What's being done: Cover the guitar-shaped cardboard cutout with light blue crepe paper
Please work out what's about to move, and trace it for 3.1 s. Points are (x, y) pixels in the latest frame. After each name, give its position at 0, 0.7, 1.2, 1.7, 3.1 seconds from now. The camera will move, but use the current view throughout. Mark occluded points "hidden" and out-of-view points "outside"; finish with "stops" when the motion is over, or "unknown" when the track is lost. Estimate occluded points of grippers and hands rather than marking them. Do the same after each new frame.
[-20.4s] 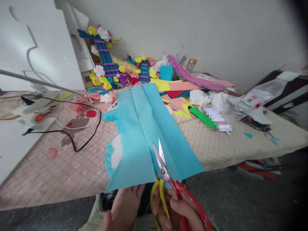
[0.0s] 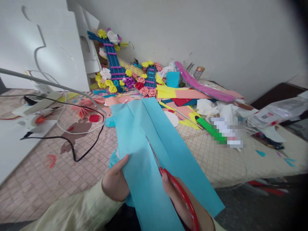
scissors with red and yellow handles: (164, 173) (163, 169) (163, 168) (164, 168) (163, 162)

